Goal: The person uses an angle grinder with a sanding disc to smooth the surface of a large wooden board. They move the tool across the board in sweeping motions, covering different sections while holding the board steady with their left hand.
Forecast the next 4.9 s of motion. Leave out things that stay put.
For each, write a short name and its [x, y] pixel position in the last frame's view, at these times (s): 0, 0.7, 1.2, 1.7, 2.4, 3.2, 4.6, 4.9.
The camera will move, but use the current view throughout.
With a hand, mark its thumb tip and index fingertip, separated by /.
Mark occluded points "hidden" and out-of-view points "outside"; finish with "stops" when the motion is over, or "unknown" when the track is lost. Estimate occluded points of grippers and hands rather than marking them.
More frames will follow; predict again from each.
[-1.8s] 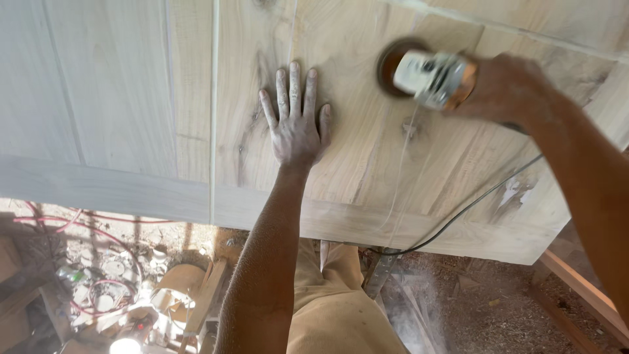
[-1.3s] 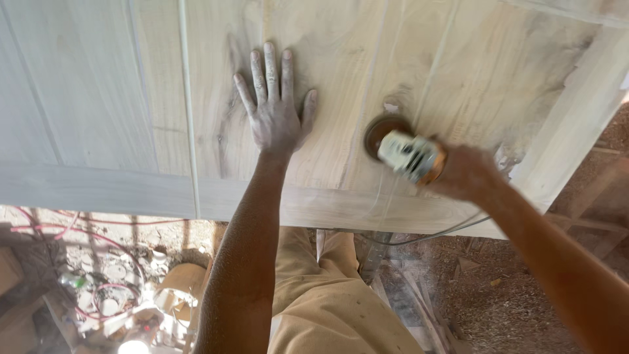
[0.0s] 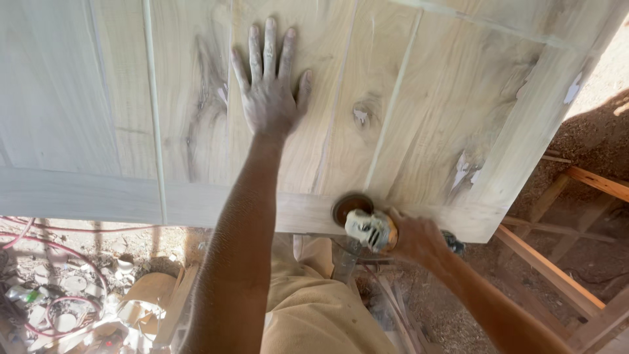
orange and white corded angle grinder: [374, 231] [439, 68] [393, 172] [383, 175] [411, 114] [405, 136] [447, 99] [478, 73]
right hand: [381, 251]/[384, 207] [430, 102]/[456, 58] [397, 195]/[408, 153] [392, 197]/[395, 153] [409, 146]/[429, 99] [404, 163]/[419, 120] [439, 131]/[464, 98] [449, 110]/[471, 88]

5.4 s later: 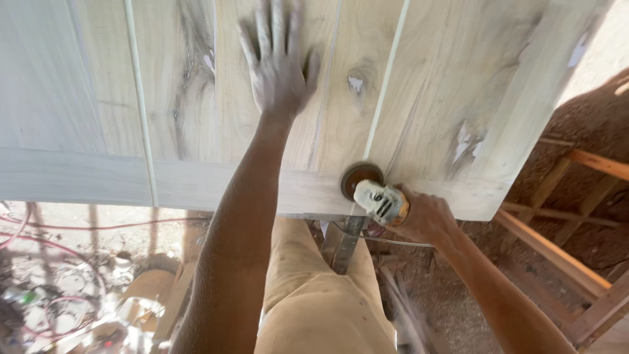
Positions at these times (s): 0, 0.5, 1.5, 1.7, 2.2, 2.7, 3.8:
orange and white corded angle grinder: [383, 205] [485, 8] [438, 100] [450, 63] [489, 32] [433, 88] [426, 164]
left hand: [317, 54]/[299, 12] [359, 113]/[348, 78] [350, 107]/[343, 76] [352, 107]/[345, 76] [351, 107]/[345, 75] [337, 107]/[326, 75] [333, 102]/[323, 71]
right hand: [384, 225]/[397, 186] [467, 55]/[492, 27] [445, 129]/[453, 87] [453, 95]/[465, 46] [465, 76]/[484, 59] [432, 118]/[453, 82] [431, 185]/[438, 148]

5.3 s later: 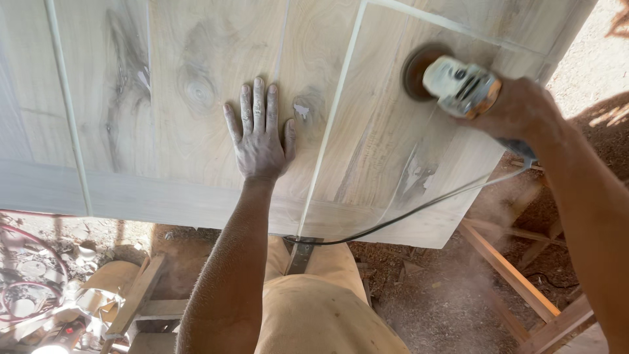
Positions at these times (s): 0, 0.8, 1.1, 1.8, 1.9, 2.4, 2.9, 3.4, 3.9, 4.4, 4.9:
orange and white corded angle grinder: [465, 90] [410, 234] [463, 130] [426, 205] [415, 228] [504, 39] [419, 227] [494, 116] [499, 134] [453, 202] [557, 61]
left hand: [289, 121]/[269, 87] [313, 117]/[286, 87] [339, 132]/[323, 103] stops
right hand: [451, 126]/[484, 78] [407, 253]/[417, 213] [456, 157]/[485, 119] [423, 227]/[433, 184] [418, 244]/[423, 200] [476, 86]/[504, 59] [421, 246]/[435, 211] [485, 148]/[500, 129] [487, 164]/[501, 134] [455, 224]/[470, 188] [519, 99]/[528, 83]

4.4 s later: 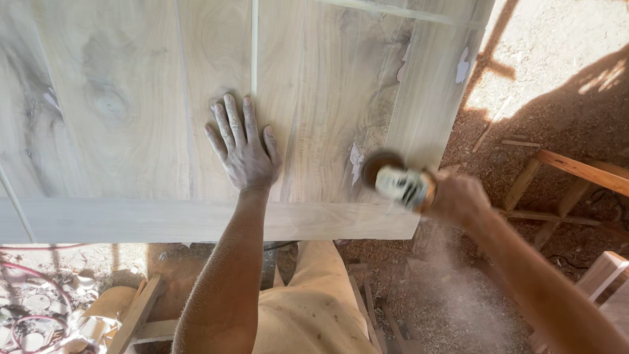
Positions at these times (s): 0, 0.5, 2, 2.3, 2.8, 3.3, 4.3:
orange and white corded angle grinder: [409, 189] [480, 27] [406, 136] [365, 232] [445, 125] [403, 243] [433, 180]
left hand: [267, 128]/[244, 99] [268, 129]/[246, 100] [270, 129]/[246, 99] [282, 129]/[247, 97] [326, 140]/[321, 103] [357, 111]/[350, 66] [340, 83]/[315, 44]
right hand: [412, 211]/[425, 172] [449, 72]/[459, 55] [406, 165]/[424, 130] [376, 253]/[387, 216] [428, 164]/[448, 143] [410, 257]/[414, 224] [438, 200]/[452, 164]

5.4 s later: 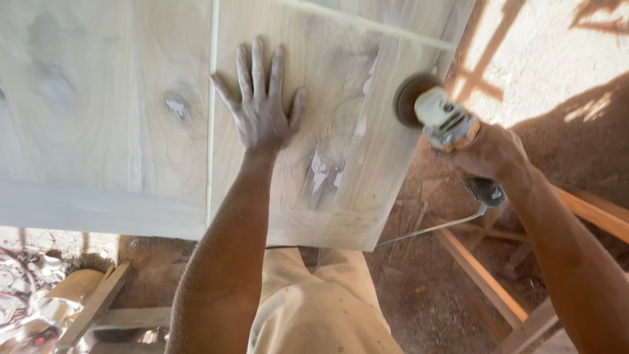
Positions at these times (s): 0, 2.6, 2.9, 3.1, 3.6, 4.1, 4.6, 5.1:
orange and white corded angle grinder: [450, 126] [357, 240] [370, 190] [343, 250] [421, 72] [343, 206] [379, 96] [343, 159]
right hand: [434, 158]/[450, 138] [365, 261]/[380, 225] [370, 223]/[391, 183] [347, 263]/[365, 223] [403, 112]/[418, 88] [344, 228]/[361, 184] [363, 132]/[392, 98] [338, 193]/[364, 152]

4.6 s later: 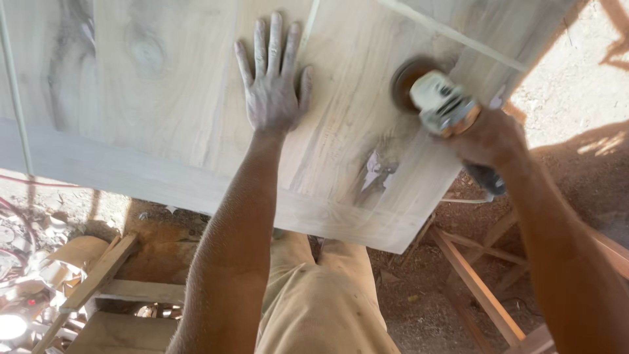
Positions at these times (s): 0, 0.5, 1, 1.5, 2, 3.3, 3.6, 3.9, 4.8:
orange and white corded angle grinder: [447, 108] [398, 163] [391, 184] [458, 112] [384, 228] [459, 67] [406, 139] [362, 243] [317, 219]
left hand: [307, 67]/[291, 26] [314, 72]/[293, 28] [317, 74]/[296, 31] [317, 69]/[296, 27] [313, 68]/[292, 27] [309, 69]/[293, 30] [297, 67]/[291, 32] [294, 64]/[289, 29] [275, 116]/[274, 81]
right hand: [427, 140]/[457, 112] [390, 194]/[418, 159] [390, 211]/[411, 165] [430, 142]/[451, 119] [386, 246]/[403, 210] [429, 105]/[453, 89] [392, 166]/[421, 154] [367, 261]/[379, 226] [306, 244]/[334, 226]

